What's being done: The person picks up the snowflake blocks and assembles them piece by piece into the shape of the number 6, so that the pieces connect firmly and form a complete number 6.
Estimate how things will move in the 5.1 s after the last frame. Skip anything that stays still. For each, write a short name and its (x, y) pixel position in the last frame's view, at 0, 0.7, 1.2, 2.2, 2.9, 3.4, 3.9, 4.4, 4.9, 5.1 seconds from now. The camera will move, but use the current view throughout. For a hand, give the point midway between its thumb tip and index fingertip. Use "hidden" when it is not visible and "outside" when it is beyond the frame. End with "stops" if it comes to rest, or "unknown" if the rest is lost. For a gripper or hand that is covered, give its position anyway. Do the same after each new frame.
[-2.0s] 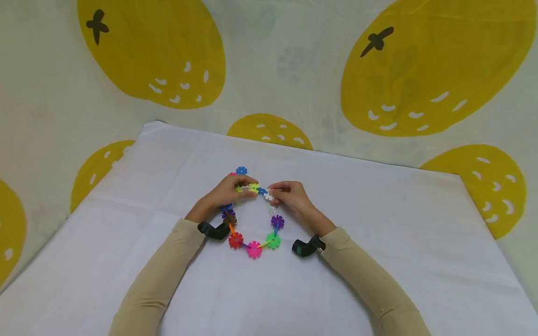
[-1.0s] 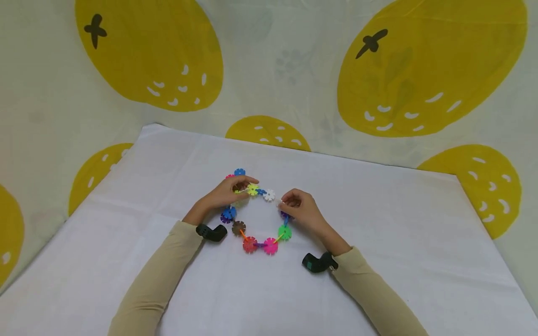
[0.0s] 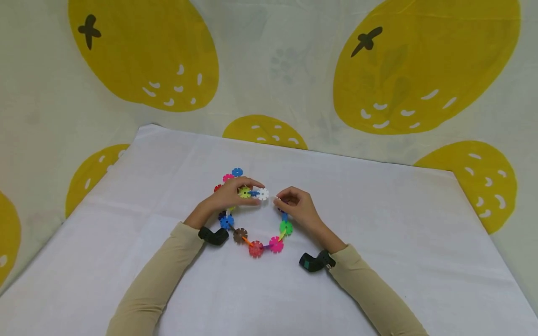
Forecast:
multicolored snowflake block chain: (256, 222) (256, 223) (257, 224) (260, 227) (265, 227) (270, 226) (271, 227) stops
blue snowflake block: (285, 217) (285, 218) (286, 218) (287, 221) (291, 221) (297, 222) (297, 222) (298, 220) (299, 214) (298, 213)
left hand: (267, 196) (268, 201) (268, 200) (271, 201) (272, 197) (272, 197) (288, 203) (279, 197) (291, 204) (294, 207)
right hand: (281, 201) (279, 202) (279, 202) (281, 205) (284, 201) (293, 199) (305, 209) (303, 223) (304, 215) (303, 216)

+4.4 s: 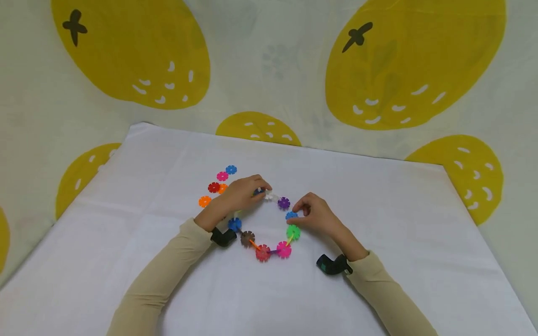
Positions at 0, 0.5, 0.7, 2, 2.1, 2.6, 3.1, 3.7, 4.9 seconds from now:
multicolored snowflake block chain: (264, 226) (265, 227) (266, 226) (268, 225) (268, 224) (268, 224) (267, 223) (269, 217) (274, 220)
blue snowflake block: (292, 217) (293, 210) (292, 209) (287, 205) (287, 204) (286, 204) (283, 202) (283, 202) (287, 200)
left hand: (273, 194) (285, 200) (288, 204) (286, 201) (286, 202) (285, 200) (282, 197) (278, 193) (284, 199)
right hand: (297, 219) (298, 212) (297, 213) (294, 210) (294, 210) (294, 209) (308, 226) (308, 214) (304, 205)

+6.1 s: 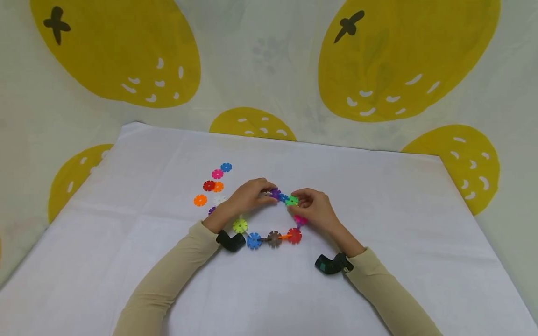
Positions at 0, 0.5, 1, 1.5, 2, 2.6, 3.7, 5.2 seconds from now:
multicolored snowflake block chain: (271, 218) (270, 219) (268, 222) (267, 225) (265, 227) (261, 231) (254, 241) (252, 243)
blue snowflake block: (283, 198) (286, 199) (287, 204) (284, 208) (283, 210) (282, 215) (279, 230) (280, 238)
left hand: (282, 197) (266, 188) (233, 183) (211, 193) (214, 192) (239, 216) (235, 220) (241, 217)
right hand: (295, 203) (299, 205) (299, 211) (299, 209) (294, 214) (292, 219) (266, 200) (231, 191)

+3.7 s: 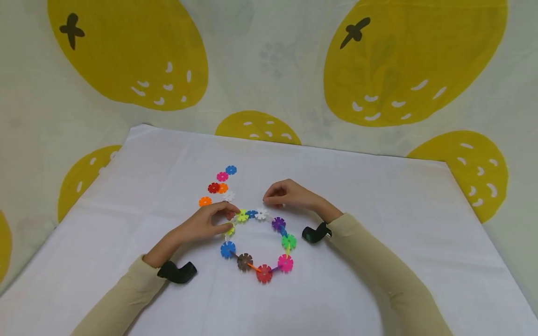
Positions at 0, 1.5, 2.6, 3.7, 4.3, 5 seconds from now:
multicolored snowflake block chain: (258, 244) (256, 246) (254, 247) (254, 247) (253, 248) (249, 253)
blue snowflake block: (283, 232) (284, 241) (282, 240) (281, 240) (280, 241) (275, 244)
white snowflake block: (229, 195) (230, 195) (245, 204) (245, 210) (245, 211) (240, 214)
right hand: (270, 203) (236, 193) (254, 202) (254, 210) (253, 211) (248, 216)

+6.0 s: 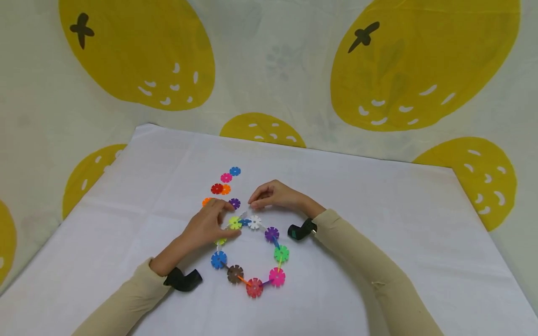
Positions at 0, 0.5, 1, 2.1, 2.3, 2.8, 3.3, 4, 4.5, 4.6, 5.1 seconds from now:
purple snowflake block: (235, 203) (240, 198) (245, 203) stops
blue snowflake block: (235, 171) (235, 171) (235, 171) (235, 171) (235, 171) (235, 171) (235, 171) (234, 171) (235, 171) (237, 173) (243, 180)
right hand: (256, 205) (245, 198) (250, 200) (251, 199) (252, 200) (252, 200) (252, 190) (240, 172) (240, 172) (242, 174) (248, 176)

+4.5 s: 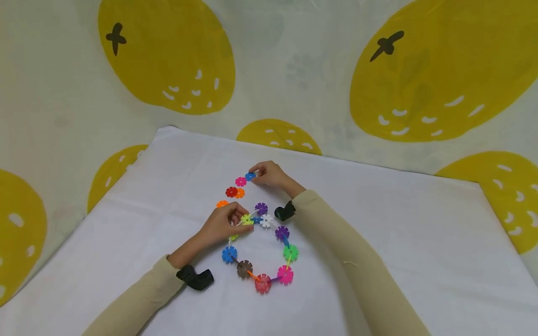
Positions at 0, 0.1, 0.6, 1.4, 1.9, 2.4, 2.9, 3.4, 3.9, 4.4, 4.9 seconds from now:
blue snowflake block: (250, 175) (252, 178) (258, 185) (268, 200) (267, 204) (266, 204) (265, 204) (265, 204) (265, 204) (265, 204) (268, 207)
right hand: (255, 177) (257, 178) (263, 181) (273, 197) (276, 204) (275, 204) (272, 205) (271, 204) (271, 205) (270, 205) (270, 199)

